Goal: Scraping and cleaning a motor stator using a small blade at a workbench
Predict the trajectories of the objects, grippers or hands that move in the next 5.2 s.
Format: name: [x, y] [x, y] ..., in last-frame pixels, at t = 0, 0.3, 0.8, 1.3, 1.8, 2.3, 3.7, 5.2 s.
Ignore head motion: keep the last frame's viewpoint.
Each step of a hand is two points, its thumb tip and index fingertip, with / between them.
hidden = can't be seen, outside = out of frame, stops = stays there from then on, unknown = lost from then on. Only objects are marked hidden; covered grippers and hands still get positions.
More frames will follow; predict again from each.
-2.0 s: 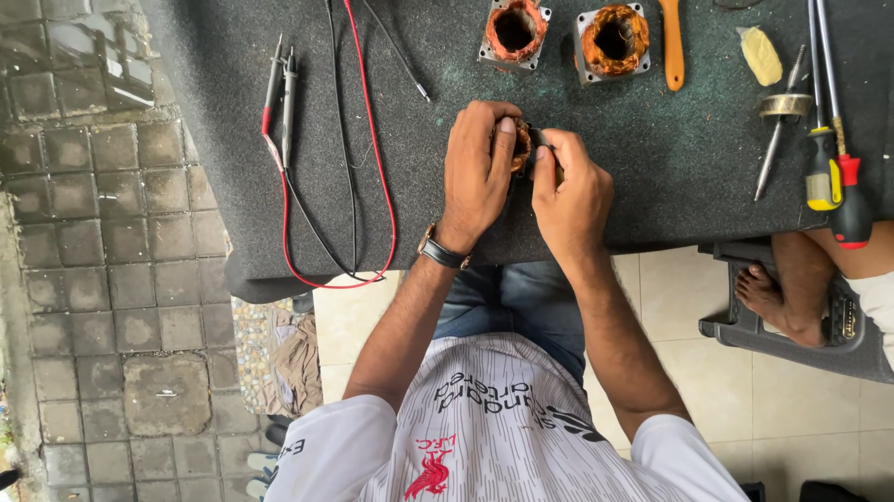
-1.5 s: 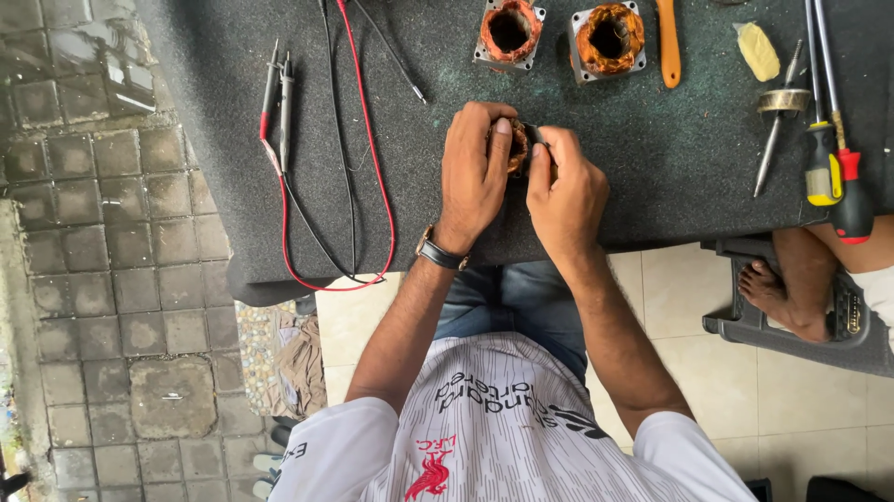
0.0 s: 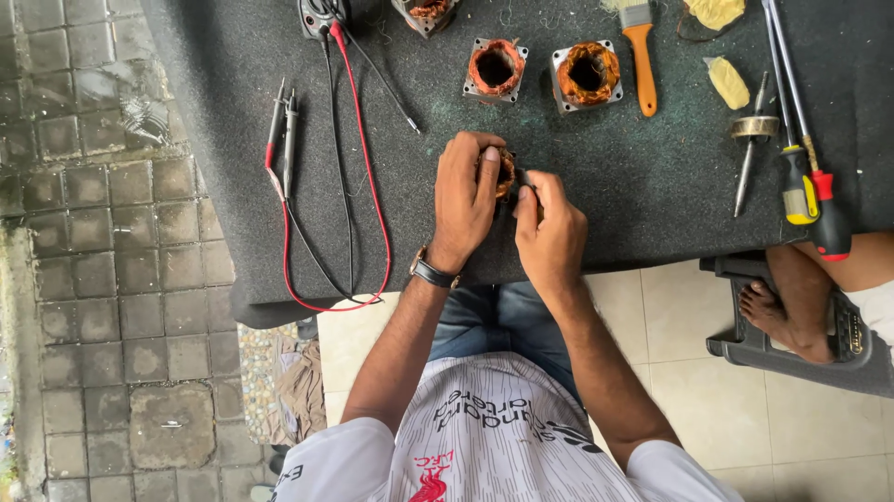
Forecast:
small metal cutter blade: [521, 179] [522, 168] [521, 173] [522, 167] [521, 179] [521, 166] [536, 166] [568, 175]
left hand: [491, 147]/[502, 143] [491, 146]/[502, 143] [492, 147]/[502, 143] [492, 149]/[503, 147] [492, 148]/[501, 146] [492, 147]/[500, 143] [516, 153]/[519, 146] [528, 202]/[497, 135]
right hand: [527, 188]/[525, 177] [528, 178]/[527, 164] [530, 182]/[526, 172] [530, 176]/[527, 166] [528, 189]/[523, 179] [530, 173]/[525, 163] [543, 177]/[540, 163] [567, 191]/[571, 171]

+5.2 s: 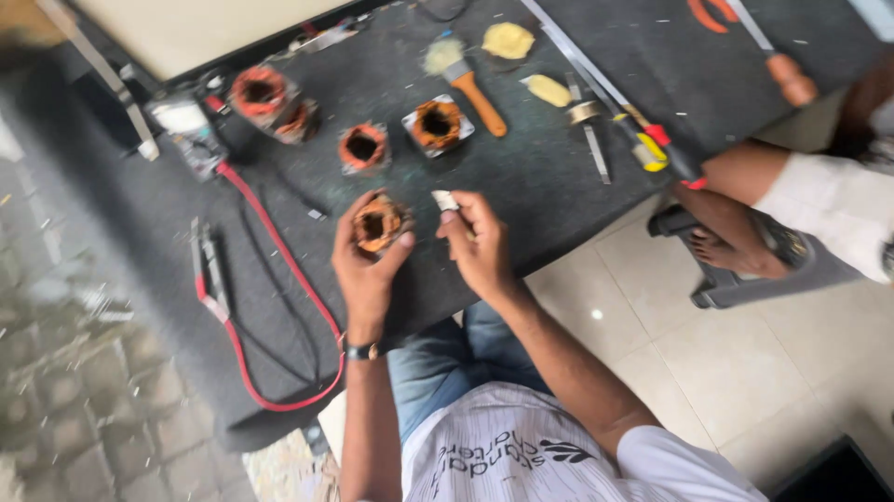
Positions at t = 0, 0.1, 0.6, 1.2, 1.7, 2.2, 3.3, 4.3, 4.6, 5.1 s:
small metal cutter blade: [446, 202] [445, 203] [440, 204] [434, 205] [430, 204] stops
left hand: [414, 236]/[367, 193] [422, 237]/[373, 191] [417, 244]/[361, 180] [401, 223]/[360, 183] [225, 220]/[212, 230] [151, 89]/[95, 105] [90, 95]/[81, 97] [139, 79]/[93, 93] stops
right hand: [450, 215]/[446, 198] [449, 214]/[448, 198] [444, 221]/[442, 195] [435, 214]/[436, 200] [431, 216]/[431, 201] [426, 211]/[430, 199] stops

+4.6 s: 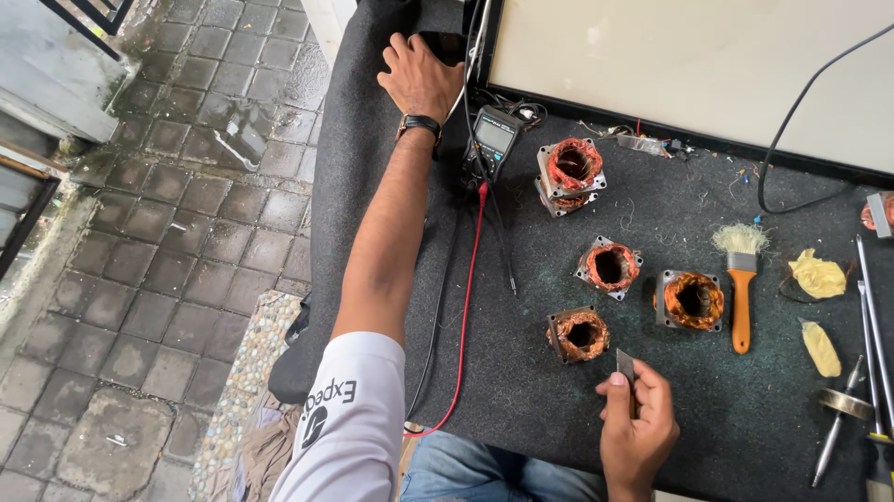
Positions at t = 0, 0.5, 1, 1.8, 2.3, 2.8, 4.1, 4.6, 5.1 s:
square motor stator with copper windings: [578, 335] [578, 335] [578, 335] [578, 335] [578, 335] [578, 335] [567, 336] [531, 329] [523, 345]
small metal cutter blade: [624, 365] [623, 365] [623, 365] [622, 363] [621, 363] [622, 365] [632, 382] [626, 381] [620, 380]
left hand: [462, 65]/[421, 53] [461, 62]/[420, 52] [461, 56]/[414, 51] [460, 66]/[419, 47] [466, 63]/[423, 47] [404, 65]/[390, 58] [593, 370]/[583, 314] [515, 316]/[541, 303] [506, 318]/[544, 319]
right hand: [618, 377]/[631, 363] [616, 376]/[627, 363] [617, 376]/[629, 364] [615, 375]/[628, 361] [616, 375]/[627, 361] [617, 379]/[626, 363] [631, 396]/[637, 381] [625, 395]/[630, 380] [618, 392]/[623, 377]

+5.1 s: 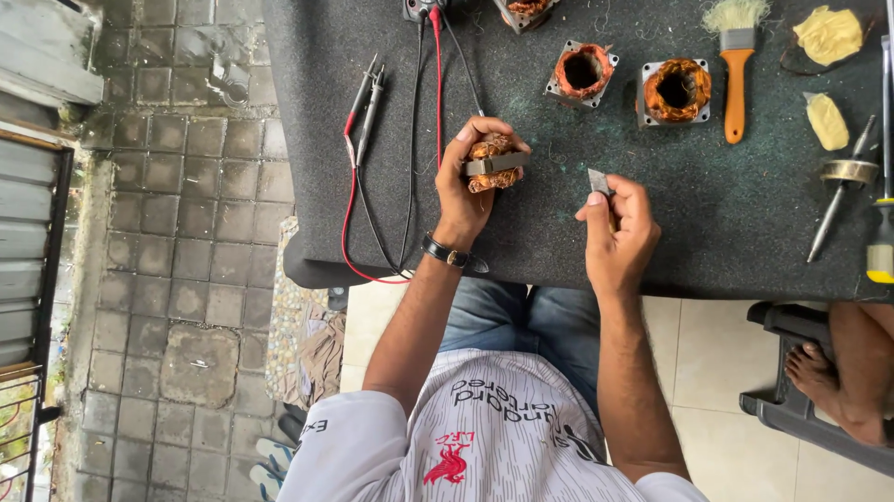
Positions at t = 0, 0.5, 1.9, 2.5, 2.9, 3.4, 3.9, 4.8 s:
square motor stator with copper windings: [493, 163] [550, 168] [581, 148] [590, 142] [587, 155] [588, 166] stops
small metal cutter blade: [598, 183] [613, 183] [614, 181] [629, 182] [632, 184] [615, 181] [602, 181] [600, 182]
left hand: [467, 130]/[508, 128] [577, 186]/[564, 134] [590, 183]/[557, 107] [589, 162]/[607, 118] [603, 197]/[589, 118] [601, 207]/[599, 126] [584, 207]/[604, 133] [582, 205]/[602, 129]
right hand: [596, 195]/[601, 180] [608, 195]/[615, 181] [613, 195]/[616, 179] [626, 198]/[630, 181] [630, 199]/[631, 183] [619, 191]/[619, 182] [607, 189]/[610, 189] [602, 192]/[605, 192]

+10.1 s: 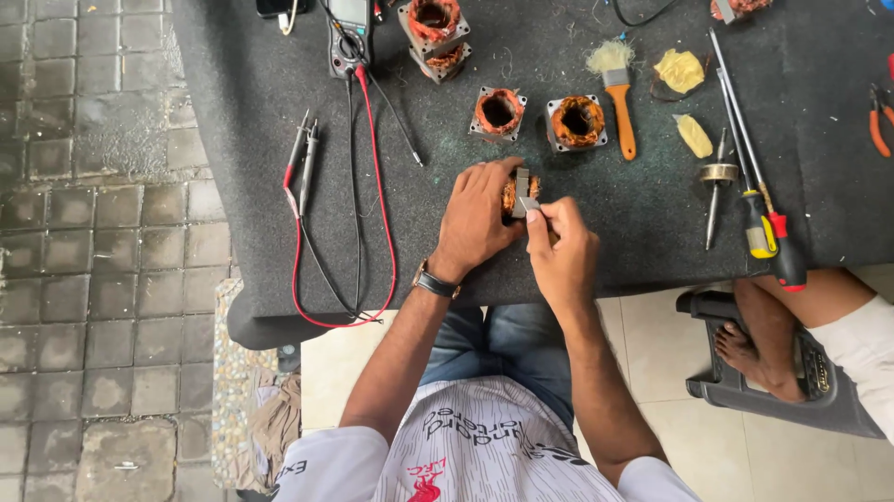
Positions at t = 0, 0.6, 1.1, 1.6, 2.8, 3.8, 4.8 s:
square motor stator with copper windings: [521, 192] [520, 213] [524, 223] [521, 222] [519, 208] stops
small metal cutter blade: [529, 205] [563, 225] [540, 228] [529, 220] [551, 230] [528, 212] [526, 216]
left hand: [519, 226]/[520, 160] [547, 237]/[537, 189] [540, 263]/[540, 197] [535, 260]/[532, 198] [534, 249]/[530, 181] [532, 240]/[534, 175] [530, 242]/[533, 174]
right hand: [533, 214]/[536, 210] [571, 235]/[568, 229] [548, 230]/[549, 229] [536, 223]/[538, 226] [560, 235]/[560, 233] [535, 217]/[534, 214] [533, 223]/[531, 216]

